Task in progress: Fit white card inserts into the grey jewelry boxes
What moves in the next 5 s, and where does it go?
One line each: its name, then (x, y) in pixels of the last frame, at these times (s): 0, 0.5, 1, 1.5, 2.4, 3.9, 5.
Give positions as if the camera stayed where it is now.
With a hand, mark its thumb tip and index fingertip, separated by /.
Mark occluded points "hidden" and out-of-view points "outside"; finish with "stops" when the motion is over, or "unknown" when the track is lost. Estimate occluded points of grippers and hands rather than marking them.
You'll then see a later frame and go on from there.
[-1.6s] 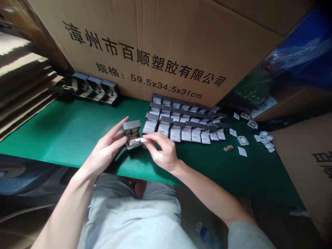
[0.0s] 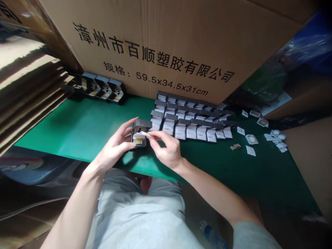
grey hinged jewelry box: (141, 133) (142, 134) (142, 136) (138, 136) (139, 135) (143, 140) (120, 134)
white card insert: (141, 136) (139, 138) (139, 139) (136, 137) (137, 135) (140, 140) (122, 137)
left hand: (137, 141)/(136, 118) (143, 143)/(138, 119) (142, 140)/(141, 122) (141, 137)/(140, 122) (140, 137)/(139, 122) (137, 141)/(143, 127) (130, 135)/(122, 118)
right hand: (150, 139)/(146, 136) (148, 139)/(144, 139) (146, 140)/(142, 139) (144, 142)/(142, 140) (140, 149)/(138, 144) (135, 153)/(142, 147) (144, 145)/(146, 149)

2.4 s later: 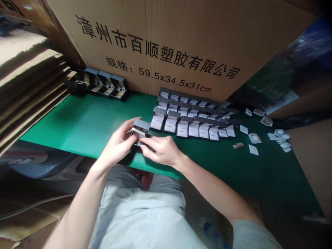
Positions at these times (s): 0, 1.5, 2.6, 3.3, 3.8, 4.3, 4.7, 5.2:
grey hinged jewelry box: (141, 131) (145, 136) (123, 130) (129, 130) (136, 133) (141, 135) (125, 133) (109, 124)
white card insert: (139, 131) (142, 136) (124, 133) (129, 132) (134, 133) (136, 134) (125, 133) (113, 124)
left hand: (142, 133)/(141, 118) (139, 138)/(145, 123) (132, 131)/(124, 114) (137, 132)/(130, 114) (139, 135)/(136, 117) (137, 138)/(140, 117) (135, 131)/(128, 116) (122, 120)/(119, 119)
right hand: (142, 145)/(140, 140) (137, 149)/(144, 143) (146, 141)/(148, 146) (141, 150)/(136, 140) (137, 151)/(134, 132) (133, 156)/(137, 132) (135, 160)/(133, 134) (139, 152)/(136, 133)

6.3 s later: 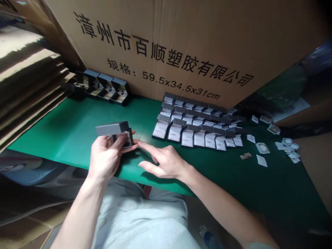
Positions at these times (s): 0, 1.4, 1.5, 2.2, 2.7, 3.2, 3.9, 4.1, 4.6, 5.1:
grey hinged jewelry box: (117, 136) (140, 142) (141, 141) (124, 139) (119, 142) (119, 145) (129, 153) (133, 154) (138, 152) (144, 156)
white card insert: (121, 138) (136, 140) (137, 140) (125, 139) (124, 143) (123, 146) (132, 151) (135, 155) (140, 153) (145, 157)
left hand: (130, 132)/(125, 131) (140, 143)/(139, 135) (141, 142)/(139, 134) (128, 133)/(124, 132) (130, 136)/(123, 130) (128, 137)/(121, 134) (136, 144)/(134, 136) (140, 147)/(143, 139) (147, 147)/(144, 139) (145, 150)/(146, 139)
right hand: (140, 164)/(137, 142) (136, 161)/(142, 137) (136, 161)/(143, 136) (144, 156)/(142, 150) (147, 152)/(149, 157) (145, 154)/(148, 158) (146, 153)/(143, 152) (146, 154)/(142, 147) (147, 151)/(147, 139) (150, 151)/(150, 144)

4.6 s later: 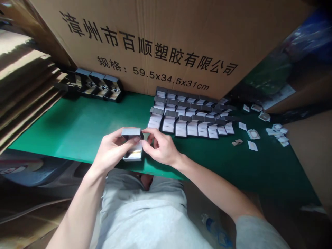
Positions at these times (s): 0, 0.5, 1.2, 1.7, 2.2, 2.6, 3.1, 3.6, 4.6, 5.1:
grey hinged jewelry box: (133, 144) (139, 148) (145, 155) (141, 158) (151, 137) (149, 138) (147, 136) (148, 137) stops
white card insert: (135, 145) (140, 148) (144, 156) (141, 158) (150, 138) (149, 138) (146, 136) (148, 137) stops
left hand: (141, 138)/(139, 132) (140, 142)/(140, 133) (145, 146)/(142, 144) (144, 147)/(143, 146) (147, 151)/(144, 134) (145, 151)/(145, 133) (143, 144)/(142, 130) (143, 146)/(144, 132) stops
right hand: (142, 143)/(141, 132) (145, 142)/(144, 136) (149, 148)/(137, 135) (143, 149)/(137, 140) (155, 133)/(156, 130) (155, 134)/(150, 130) (151, 136)/(147, 128) (151, 140)/(144, 130) (153, 137)/(146, 131) (154, 137)/(146, 130)

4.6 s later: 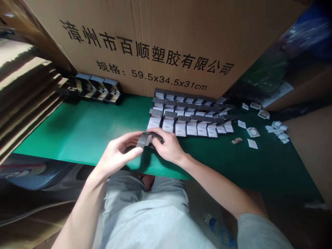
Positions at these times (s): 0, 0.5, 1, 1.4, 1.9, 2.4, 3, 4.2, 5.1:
grey hinged jewelry box: (149, 140) (148, 140) (149, 138) (147, 137) (148, 138) (148, 139) (146, 138) (142, 148) (142, 148)
white card insert: (148, 140) (148, 140) (148, 138) (146, 137) (148, 138) (147, 139) (146, 138) (143, 148) (142, 148)
left hand: (145, 148)/(144, 135) (145, 147)/(144, 134) (144, 147)/(142, 133) (143, 144)/(140, 130) (143, 147)/(141, 132) (143, 147)/(141, 129) (141, 141)/(140, 130) (140, 143)/(140, 133) (139, 144)/(142, 140)
right hand: (153, 138)/(146, 132) (154, 138)/(146, 132) (152, 140)/(145, 129) (151, 137)/(145, 126) (151, 139)/(144, 128) (152, 137)/(144, 129) (151, 137)/(145, 128) (147, 145)/(141, 131) (145, 145)/(140, 128)

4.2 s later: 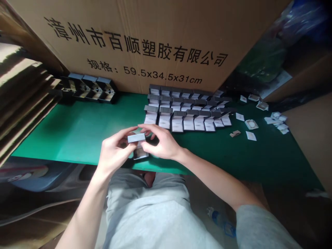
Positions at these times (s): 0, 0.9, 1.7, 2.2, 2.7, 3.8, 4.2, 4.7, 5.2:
grey hinged jewelry box: (139, 145) (139, 146) (143, 142) (137, 145) (141, 138) (141, 136) (142, 139) (142, 136) (142, 141)
white card insert: (139, 145) (138, 146) (137, 146) (137, 146) (141, 138) (140, 136) (143, 137) (142, 136) (144, 139)
left hand: (137, 141)/(137, 130) (135, 142)/(138, 138) (139, 143)/(141, 134) (132, 134)/(135, 130) (140, 147)/(138, 131) (139, 144)/(136, 128) (139, 148)/(137, 130) (138, 144)/(136, 128) (139, 148)/(138, 133)
right hand: (143, 142)/(137, 129) (141, 142)/(136, 126) (142, 138)/(138, 131) (141, 141)/(137, 128) (145, 135)/(145, 132) (146, 135)/(137, 128) (146, 138)/(137, 129) (145, 139)/(136, 128) (145, 143)/(134, 128)

